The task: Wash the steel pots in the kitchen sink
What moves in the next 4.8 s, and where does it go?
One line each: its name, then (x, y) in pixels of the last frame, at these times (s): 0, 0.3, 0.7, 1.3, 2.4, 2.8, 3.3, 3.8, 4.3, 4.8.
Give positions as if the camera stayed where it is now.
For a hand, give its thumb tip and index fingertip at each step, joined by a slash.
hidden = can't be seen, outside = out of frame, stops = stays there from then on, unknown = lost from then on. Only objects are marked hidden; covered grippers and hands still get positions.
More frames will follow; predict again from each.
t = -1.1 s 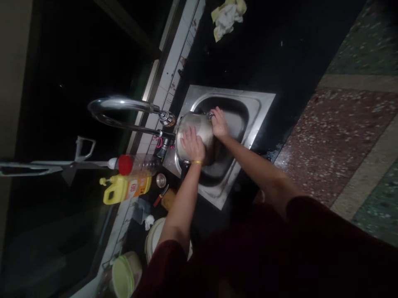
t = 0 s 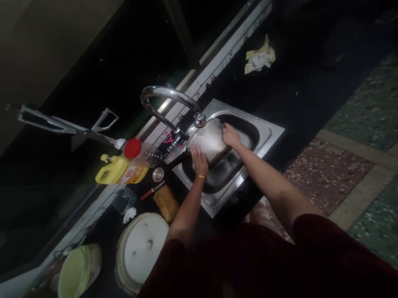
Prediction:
steel pressure cooker pot with black handle: (208, 142) (212, 145) (209, 145) (213, 141) (207, 147) (215, 147) (223, 139) (225, 146) (218, 142) (221, 140)
left hand: (203, 151)/(200, 142) (205, 150)/(198, 144) (203, 153)/(198, 145) (199, 147)/(195, 141) (219, 144)/(220, 136) (223, 145)/(221, 140) (207, 154)/(201, 153) (247, 141)/(243, 131) (232, 135)/(231, 125) (220, 141)/(219, 134)
right hand: (224, 128)/(223, 124) (208, 142)/(204, 136) (210, 129)/(207, 119) (205, 146)/(199, 143) unknown

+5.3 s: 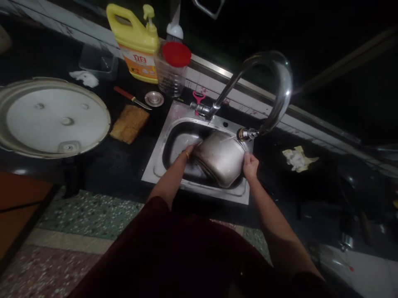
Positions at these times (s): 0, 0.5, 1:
left hand: (201, 141)/(203, 141) (219, 146)/(225, 143) (200, 152)/(204, 151)
right hand: (247, 154)/(245, 161) (245, 145)/(239, 153) (248, 146)/(240, 154)

